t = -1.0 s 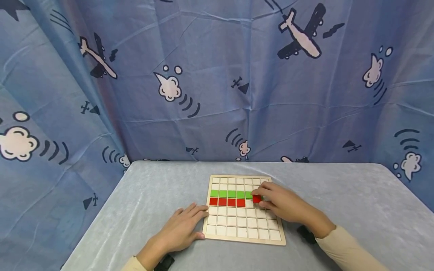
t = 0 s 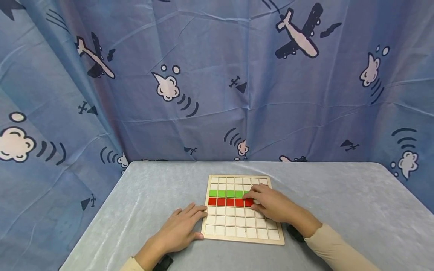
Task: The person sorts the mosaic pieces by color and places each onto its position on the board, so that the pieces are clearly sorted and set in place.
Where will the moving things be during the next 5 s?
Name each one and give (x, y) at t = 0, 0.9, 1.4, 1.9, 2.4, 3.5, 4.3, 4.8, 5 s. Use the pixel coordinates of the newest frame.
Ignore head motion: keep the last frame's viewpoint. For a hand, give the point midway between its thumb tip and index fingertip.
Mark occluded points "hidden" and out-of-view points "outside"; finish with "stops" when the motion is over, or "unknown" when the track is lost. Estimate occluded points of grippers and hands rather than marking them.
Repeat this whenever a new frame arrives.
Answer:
right hand: (253, 202) (254, 202) (254, 203) (254, 202) (270, 199) (287, 200) stops

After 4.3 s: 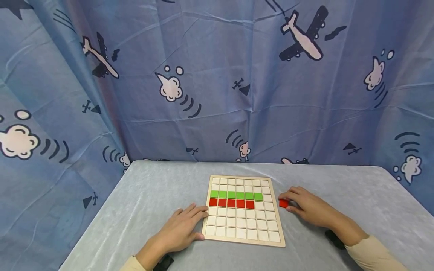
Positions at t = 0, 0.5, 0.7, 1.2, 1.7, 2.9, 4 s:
red square mosaic tile: (284, 203) (284, 204) (284, 203) (285, 203) (284, 201) (275, 197) (260, 201)
right hand: (288, 203) (288, 203) (288, 203) (289, 202) (290, 200) (280, 197) (265, 202)

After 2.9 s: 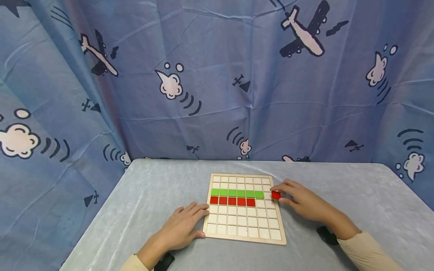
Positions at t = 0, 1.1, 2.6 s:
red square mosaic tile: (276, 195) (261, 199) (260, 203)
right hand: (281, 195) (266, 200) (265, 203)

